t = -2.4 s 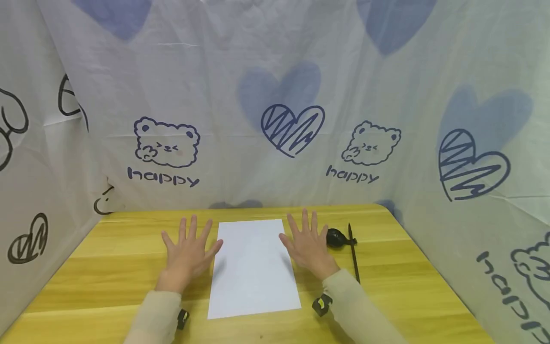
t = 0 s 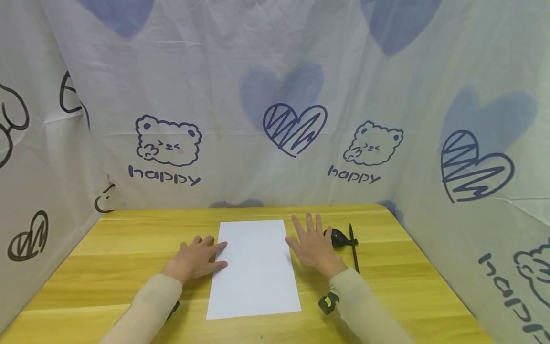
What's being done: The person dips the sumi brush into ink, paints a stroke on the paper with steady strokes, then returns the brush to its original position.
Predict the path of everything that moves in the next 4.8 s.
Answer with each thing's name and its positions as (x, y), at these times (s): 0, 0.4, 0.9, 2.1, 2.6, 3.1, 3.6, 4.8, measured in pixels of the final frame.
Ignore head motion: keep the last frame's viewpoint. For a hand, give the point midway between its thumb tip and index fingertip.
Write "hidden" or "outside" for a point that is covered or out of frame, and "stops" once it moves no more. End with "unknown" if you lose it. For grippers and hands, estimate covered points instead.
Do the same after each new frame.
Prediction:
black sumi brush: (356, 262) (356, 262) (356, 262) (356, 263) (355, 264) (352, 263) (348, 253) (338, 202)
right hand: (287, 223) (295, 222) (315, 226) (347, 248) (347, 252) (345, 253) (342, 245) (332, 206)

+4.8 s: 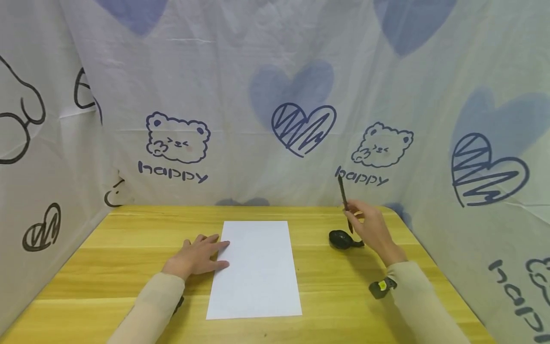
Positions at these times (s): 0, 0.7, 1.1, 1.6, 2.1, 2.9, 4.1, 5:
black sumi brush: (345, 204) (355, 198) (355, 197) (358, 199) (357, 202) stops

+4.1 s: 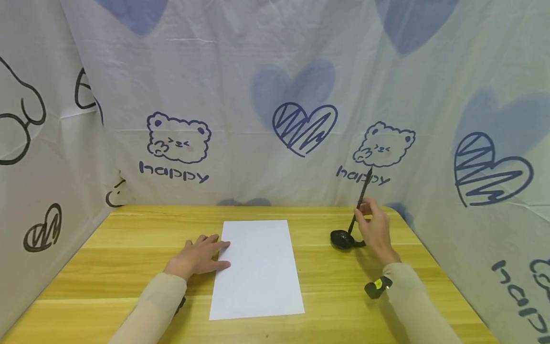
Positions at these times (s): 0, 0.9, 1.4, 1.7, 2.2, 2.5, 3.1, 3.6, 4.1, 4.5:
black sumi brush: (360, 202) (360, 204) (360, 202) (360, 204) (360, 205) (361, 202) (361, 204) (353, 198) (329, 202) (312, 203)
right hand: (351, 204) (351, 206) (349, 205) (350, 206) (350, 207) (351, 205) (351, 206) (343, 201) (321, 203) (305, 204)

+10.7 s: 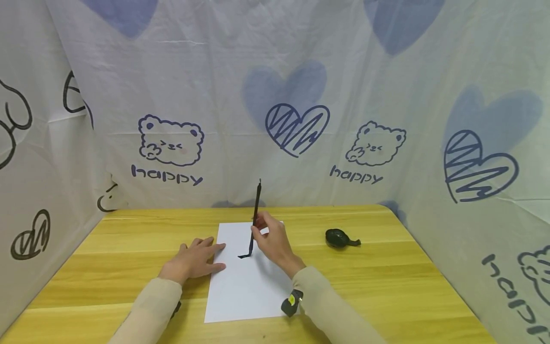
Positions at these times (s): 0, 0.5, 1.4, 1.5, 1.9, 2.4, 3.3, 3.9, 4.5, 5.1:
black sumi brush: (255, 219) (258, 219) (264, 218) (264, 218) (267, 217) (270, 216) stops
right hand: (251, 221) (254, 221) (260, 220) (261, 219) (263, 219) (266, 218) stops

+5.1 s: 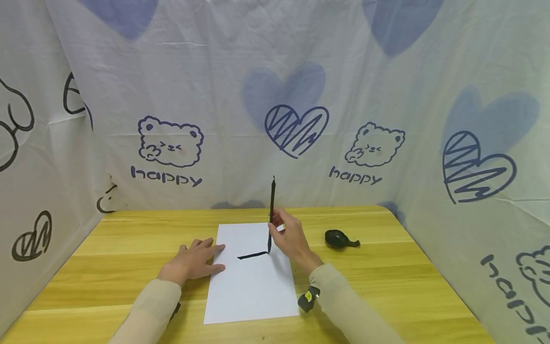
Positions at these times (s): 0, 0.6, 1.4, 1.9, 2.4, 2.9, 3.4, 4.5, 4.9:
black sumi brush: (272, 217) (269, 216) (265, 216) (264, 214) (270, 209) (296, 199) (320, 193) (337, 218) (339, 231)
right hand: (267, 218) (266, 218) (261, 217) (260, 216) (266, 212) (288, 203) (311, 197) (330, 217) (334, 225)

